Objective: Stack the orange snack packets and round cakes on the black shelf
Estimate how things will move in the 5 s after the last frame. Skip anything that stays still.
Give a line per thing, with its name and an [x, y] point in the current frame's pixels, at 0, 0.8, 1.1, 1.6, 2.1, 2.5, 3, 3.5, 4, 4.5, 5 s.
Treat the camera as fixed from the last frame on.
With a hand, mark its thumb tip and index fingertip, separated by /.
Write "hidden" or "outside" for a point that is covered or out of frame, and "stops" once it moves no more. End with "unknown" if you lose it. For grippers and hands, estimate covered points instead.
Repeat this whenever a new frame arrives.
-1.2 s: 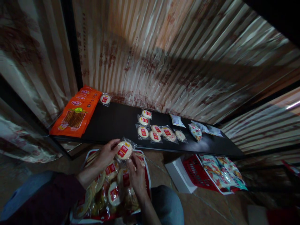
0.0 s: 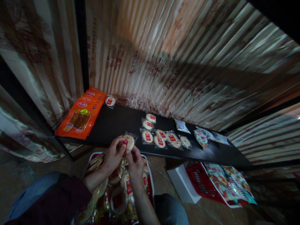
round cake in clear wrapper with red label: [127, 143] [123, 138] [121, 137] [121, 137] [121, 136] [124, 134] [123, 137] [125, 136] stops
left hand: [125, 145]/[126, 141] [118, 138]/[124, 136] [115, 135]/[123, 134] [114, 135]/[124, 133] [116, 136]/[124, 133] [123, 139]/[122, 131] [123, 144]/[122, 131] [119, 139]/[118, 131] [118, 138]/[117, 133] stops
right hand: [128, 150]/[129, 144] [127, 149]/[127, 141] [126, 150]/[126, 141] [126, 150]/[126, 142] [124, 150]/[126, 140] [124, 144]/[124, 138] [126, 142]/[124, 138] [131, 139]/[129, 135] [127, 140]/[128, 135] stops

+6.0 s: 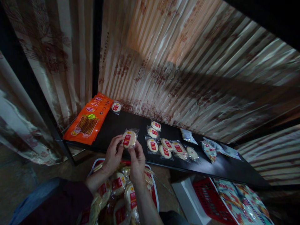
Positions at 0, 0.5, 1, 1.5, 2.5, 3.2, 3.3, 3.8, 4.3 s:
round cake in clear wrapper with red label: [129, 139] [127, 135] [126, 133] [126, 135] [123, 131] [122, 117] [122, 116] [118, 113] [118, 111]
left hand: [121, 144]/[125, 139] [119, 137]/[125, 138] [122, 138]/[124, 135] [121, 141]/[121, 134] [115, 134]/[115, 132] [114, 119]/[113, 118] [114, 119]/[114, 116] [115, 120]/[115, 114] [115, 119]/[116, 113]
right hand: [131, 146]/[133, 138] [127, 147]/[128, 138] [127, 144]/[127, 136] [126, 142]/[125, 137] [124, 135]/[124, 133] [121, 120]/[121, 119] [121, 119]/[122, 117] [118, 115]/[119, 114] [118, 114]/[119, 113]

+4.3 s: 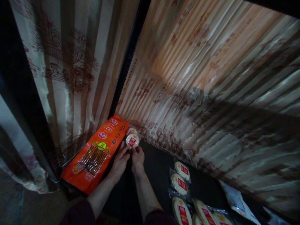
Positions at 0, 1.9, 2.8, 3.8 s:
round cake in clear wrapper with red label: [133, 141] [129, 139] stops
left hand: [128, 155]/[130, 145] [127, 155]/[131, 150] [129, 194]/[135, 186] outside
right hand: [133, 147]/[133, 144] [135, 150]/[132, 149] [132, 198]/[130, 184] outside

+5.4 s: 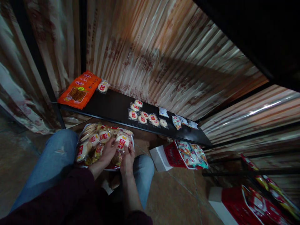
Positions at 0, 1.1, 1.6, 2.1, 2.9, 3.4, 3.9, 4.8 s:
round cake in clear wrapper with red label: [122, 142] [124, 142] [116, 138] [116, 136] [123, 121] [124, 114] [123, 107] [117, 100]
left hand: [118, 142]/[118, 140] [116, 143]/[116, 139] [112, 136]/[114, 137] [111, 134]/[115, 133] [120, 120]/[122, 121] [119, 119]/[121, 113] [115, 113]/[119, 106] [109, 105]/[111, 99]
right hand: [126, 145]/[127, 142] [127, 144]/[128, 140] [121, 145]/[119, 139] [122, 140]/[123, 135] [122, 127]/[125, 121] [129, 115]/[131, 114] unknown

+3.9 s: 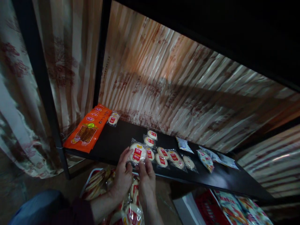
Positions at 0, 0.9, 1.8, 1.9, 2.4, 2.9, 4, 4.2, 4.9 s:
round cake in clear wrapper with red label: [137, 154] [129, 143] [117, 130] [116, 129] [115, 125] [114, 123] stops
left hand: [128, 164]/[132, 152] [120, 149]/[122, 140] [110, 135]/[113, 129] [110, 134]/[112, 128] [110, 131]/[112, 126] [111, 128]/[112, 124] stops

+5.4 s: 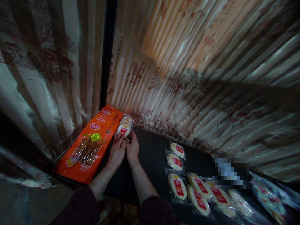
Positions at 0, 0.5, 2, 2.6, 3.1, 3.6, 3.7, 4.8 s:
left hand: [124, 141]/[126, 135] [126, 150]/[132, 147] outside outside outside outside outside outside
right hand: [128, 140]/[131, 131] [133, 151]/[130, 144] outside outside outside outside outside outside

